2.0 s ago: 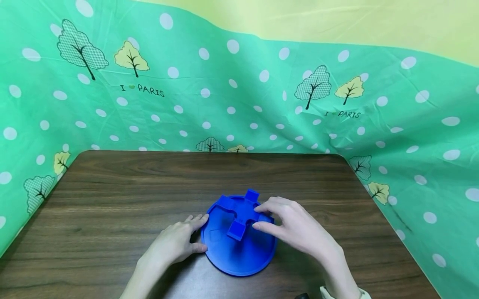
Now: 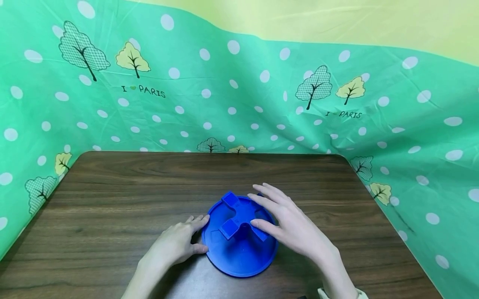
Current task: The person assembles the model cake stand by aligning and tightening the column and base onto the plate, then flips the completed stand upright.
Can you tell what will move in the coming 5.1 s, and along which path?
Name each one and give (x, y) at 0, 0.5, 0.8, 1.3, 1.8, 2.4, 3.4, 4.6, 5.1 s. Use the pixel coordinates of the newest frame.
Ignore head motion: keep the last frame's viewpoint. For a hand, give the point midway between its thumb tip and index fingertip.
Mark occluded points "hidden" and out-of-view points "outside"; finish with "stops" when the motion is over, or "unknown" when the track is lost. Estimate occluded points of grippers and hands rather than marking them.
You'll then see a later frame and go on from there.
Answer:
right hand: (257, 211) (259, 218) (261, 224) (257, 212) (257, 218) (261, 224) (255, 219) (254, 214) (259, 222)

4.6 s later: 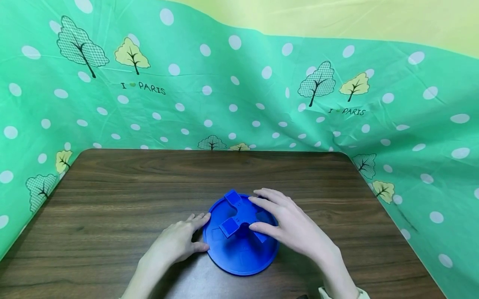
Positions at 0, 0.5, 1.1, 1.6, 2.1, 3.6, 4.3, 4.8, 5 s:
right hand: (256, 214) (260, 221) (255, 222) (242, 233) (243, 231) (260, 213) (276, 204) (277, 211) (277, 214)

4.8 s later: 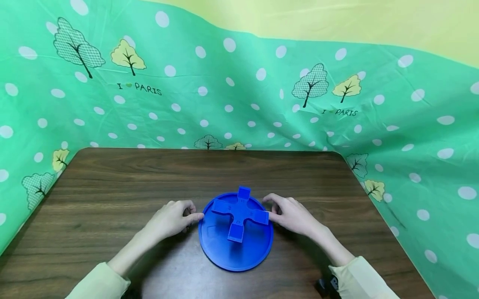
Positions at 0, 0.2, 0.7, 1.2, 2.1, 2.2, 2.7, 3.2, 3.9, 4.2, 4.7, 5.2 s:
blue cross-shaped base: (240, 212) (240, 212) (240, 212) (240, 212) (238, 204) (238, 202) (237, 197) (236, 203) (235, 211) (234, 212) stops
round blue plate: (237, 232) (237, 232) (237, 232) (236, 231) (234, 214) (233, 210) (233, 194) (232, 183) (233, 173) (232, 171) (231, 173) (232, 176)
left hand: (204, 220) (207, 223) (209, 225) (206, 223) (204, 204) (205, 200) (204, 181) (206, 172) (206, 170) (205, 172) (202, 177) (203, 181)
right hand: (271, 209) (270, 212) (268, 214) (269, 214) (271, 198) (272, 195) (275, 180) (274, 171) (274, 168) (274, 168) (273, 175) (274, 177)

